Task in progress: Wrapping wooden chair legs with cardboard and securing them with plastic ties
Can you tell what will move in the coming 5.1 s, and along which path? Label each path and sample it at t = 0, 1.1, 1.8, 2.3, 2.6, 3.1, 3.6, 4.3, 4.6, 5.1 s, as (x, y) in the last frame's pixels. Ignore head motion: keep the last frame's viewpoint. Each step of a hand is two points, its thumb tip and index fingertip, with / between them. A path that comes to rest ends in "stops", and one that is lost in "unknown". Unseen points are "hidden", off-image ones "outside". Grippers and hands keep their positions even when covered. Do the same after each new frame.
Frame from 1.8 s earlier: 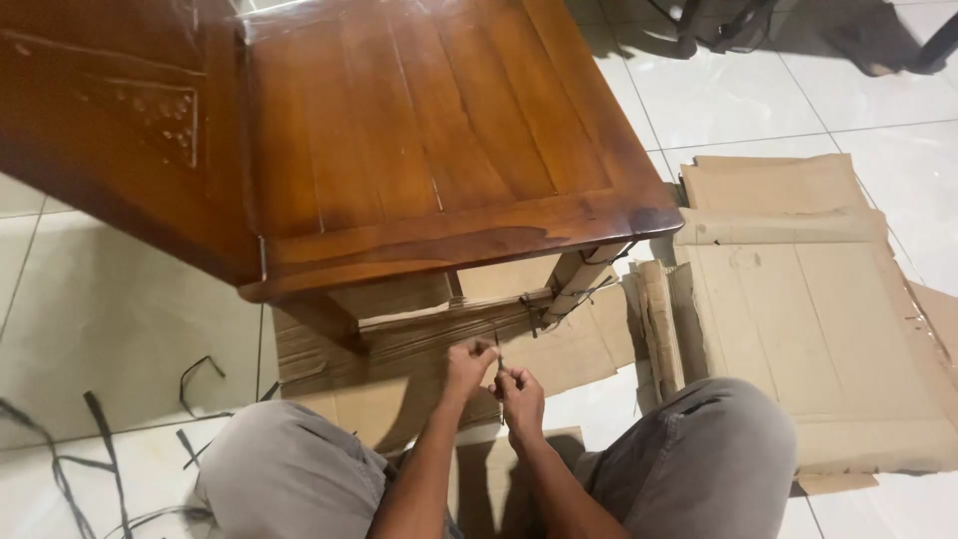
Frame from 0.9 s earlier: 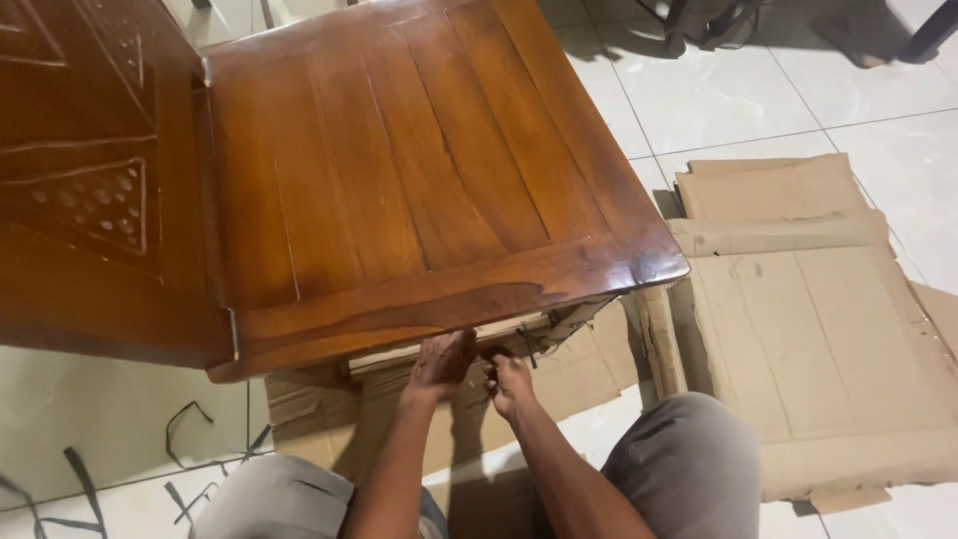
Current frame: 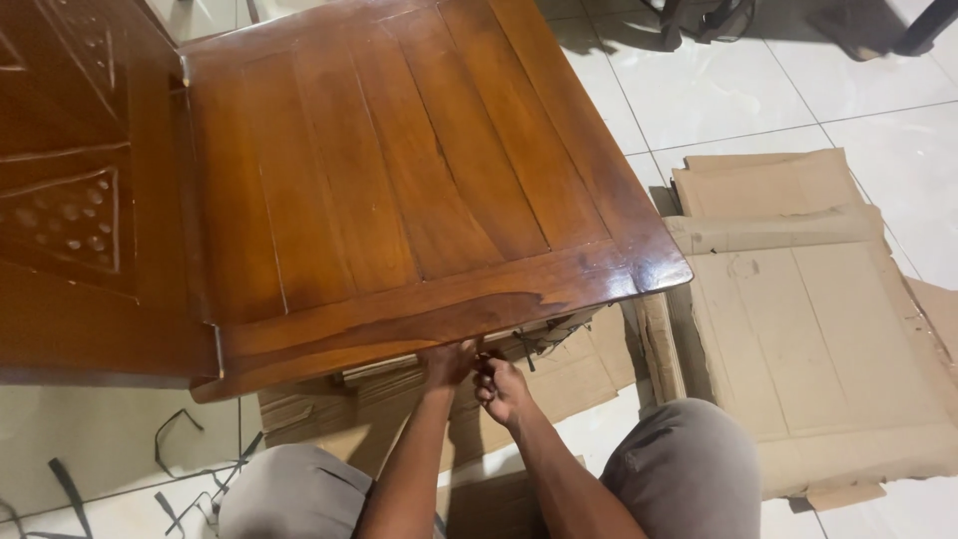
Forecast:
black plastic tie: (479, 355) (472, 367) (483, 339) (478, 340) stops
left hand: (484, 334)/(464, 346) (481, 347)/(485, 341) (480, 348)/(483, 341) (481, 343)/(481, 332) (479, 340)/(478, 327) (481, 343)/(479, 336) (448, 327)/(458, 319) (450, 327)/(451, 311) (451, 342)/(479, 331) (473, 341)/(466, 337)
right hand: (482, 365)/(487, 357) (480, 374)/(475, 360) (483, 349)/(487, 344) (480, 348)/(479, 344) (479, 350)/(482, 348) (487, 339)/(481, 341) (480, 354)/(481, 355) (484, 361)/(480, 358) (493, 342)/(490, 335) (475, 339)/(472, 336)

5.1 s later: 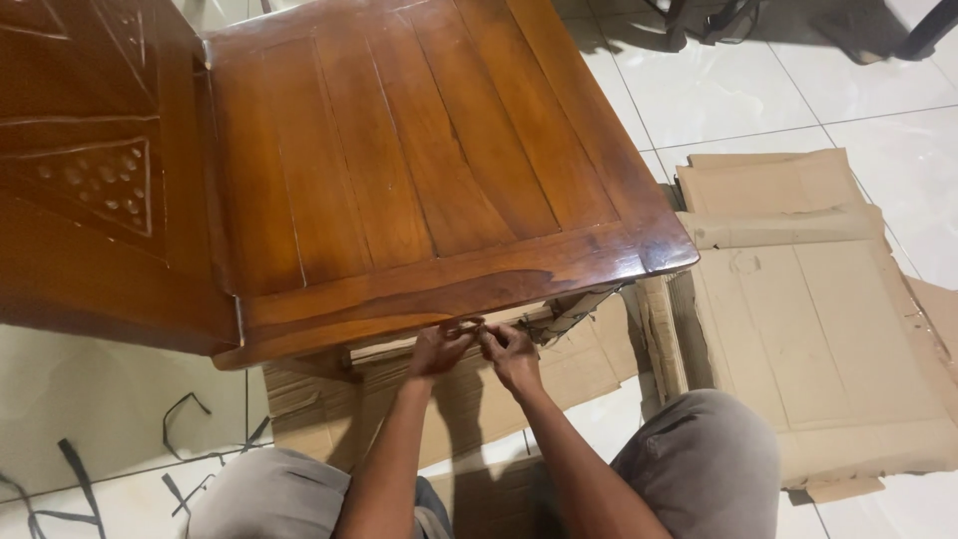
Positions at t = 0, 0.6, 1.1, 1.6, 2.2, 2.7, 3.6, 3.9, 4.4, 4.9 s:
left hand: (479, 336)/(471, 332) (488, 329)/(472, 329) (485, 331)/(474, 330) (485, 324)/(473, 333) (479, 332)/(479, 326) (476, 331)/(475, 328) (475, 325)/(464, 342) (490, 331)/(479, 313) (480, 344)/(478, 310) (466, 361)/(458, 341)
right hand: (481, 334)/(477, 330) (481, 333)/(482, 331) (481, 332)/(482, 330) (485, 337)/(482, 332) (485, 336)/(479, 332) (485, 336)/(481, 333) (494, 370)/(494, 372) (504, 381)/(507, 382) (504, 407)/(505, 404) (470, 420)/(471, 417)

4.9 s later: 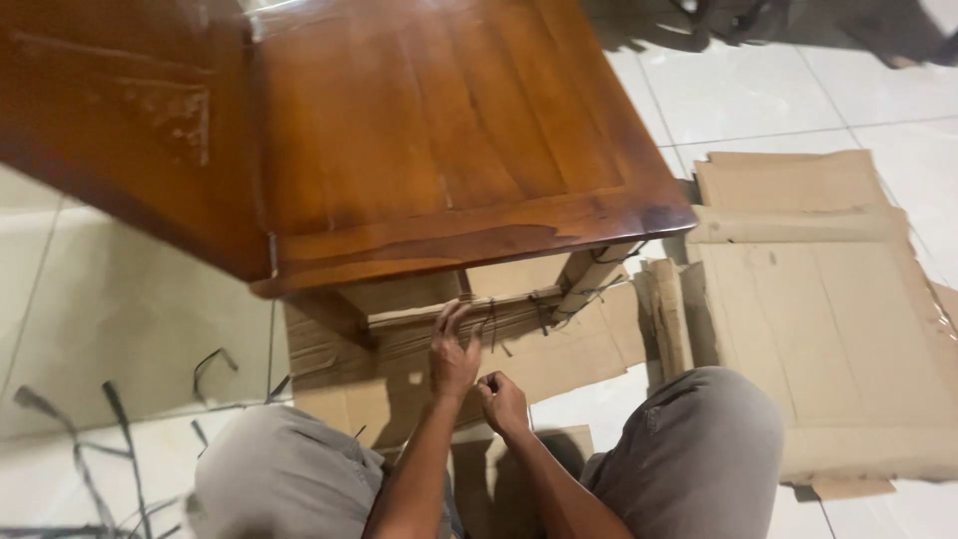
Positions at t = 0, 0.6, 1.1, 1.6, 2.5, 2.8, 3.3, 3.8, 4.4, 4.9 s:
black plastic tie: hidden hidden (306, 436) (312, 432) (435, 383) (431, 375) (455, 383) (429, 342) (431, 342) (422, 344)
left hand: (480, 330)/(473, 310) (437, 376)/(434, 370) (378, 439)/(361, 431) (374, 439)/(367, 431) (430, 355)/(427, 350) (406, 348)/(407, 340) (420, 318)/(417, 307) (416, 313)/(415, 315) (429, 312)/(416, 320) (424, 317)/(425, 315)
right hand: (481, 389)/(482, 388) (438, 414)/(437, 408) (420, 425)/(424, 418) (422, 424)/(425, 417) (436, 378)/(439, 383) (445, 378)/(441, 388) (470, 394)/(466, 391) (432, 339)/(428, 329) (426, 342)/(427, 334) (426, 355)/(425, 355)

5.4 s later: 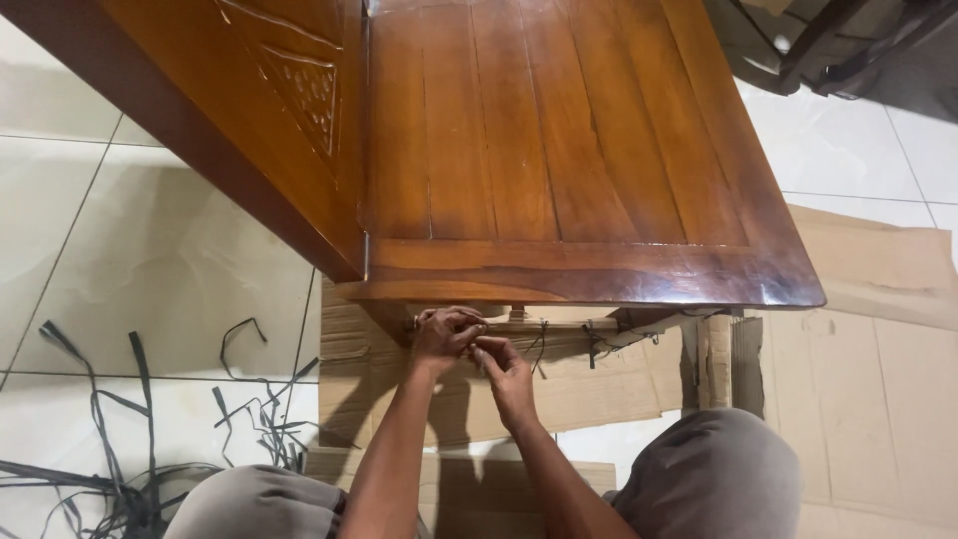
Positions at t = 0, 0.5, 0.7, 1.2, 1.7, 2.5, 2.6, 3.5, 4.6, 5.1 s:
black plastic tie: (472, 343) (480, 330) (484, 323) (484, 321) (482, 317) (483, 316) (481, 317) (473, 318) (468, 329) (469, 337)
left hand: (482, 329)/(485, 326) (482, 330)/(484, 327) (480, 331)/(483, 328) (478, 326)/(480, 320) (477, 321)/(481, 312) (481, 328)/(482, 316) (480, 328)/(480, 319) (464, 306)/(464, 305) (450, 326)/(451, 331) (451, 320)/(455, 321)
right hand: (477, 355)/(475, 341) (482, 349)/(478, 341) (483, 333)/(483, 336) (481, 326)/(487, 324) (486, 320)/(491, 317) (487, 317)/(483, 319) (486, 317)/(483, 317) (480, 328)/(481, 324) (470, 340)/(463, 341) (476, 349)/(474, 345)

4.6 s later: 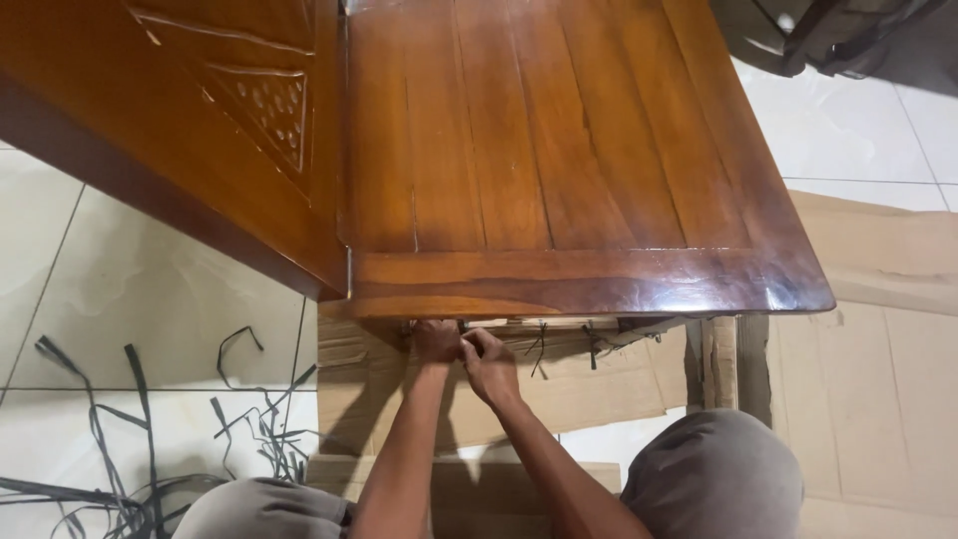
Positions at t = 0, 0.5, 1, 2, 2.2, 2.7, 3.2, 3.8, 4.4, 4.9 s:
left hand: (446, 328)/(446, 332) (445, 322)/(450, 323) (464, 307)/(454, 314) (461, 331)/(464, 321) stops
right hand: (464, 345)/(457, 346) (471, 354)/(469, 349) (476, 330)/(473, 325) (472, 325)/(470, 325) (470, 326)/(472, 324) (470, 326)/(471, 321) (470, 329)/(473, 324) (471, 332)/(467, 326) stops

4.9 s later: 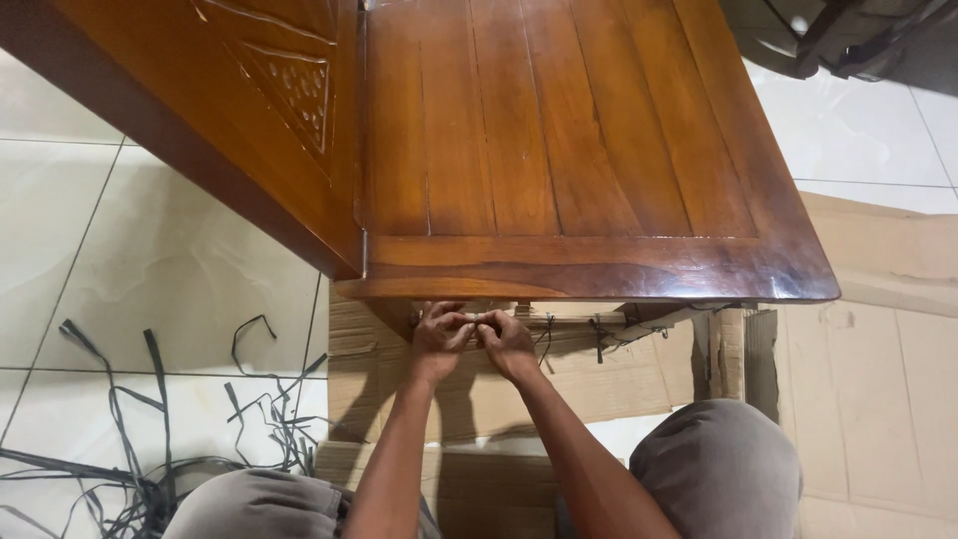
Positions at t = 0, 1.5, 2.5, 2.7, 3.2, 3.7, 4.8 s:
black plastic tie: (473, 319) (474, 330) (476, 341) (476, 341) (476, 341) (476, 341) hidden
left hand: (472, 330)/(471, 324) (462, 320)/(459, 319) (464, 323)/(467, 311) (478, 309)/(485, 295) (519, 356)/(527, 341) (448, 338)/(394, 300) (521, 329)/(424, 286)
right hand: (480, 328)/(474, 322) (482, 357)/(482, 352) (536, 351)/(535, 351) (616, 333)/(613, 329) (825, 262)/(853, 250) (831, 270)/(815, 247) (816, 284)/(826, 250)

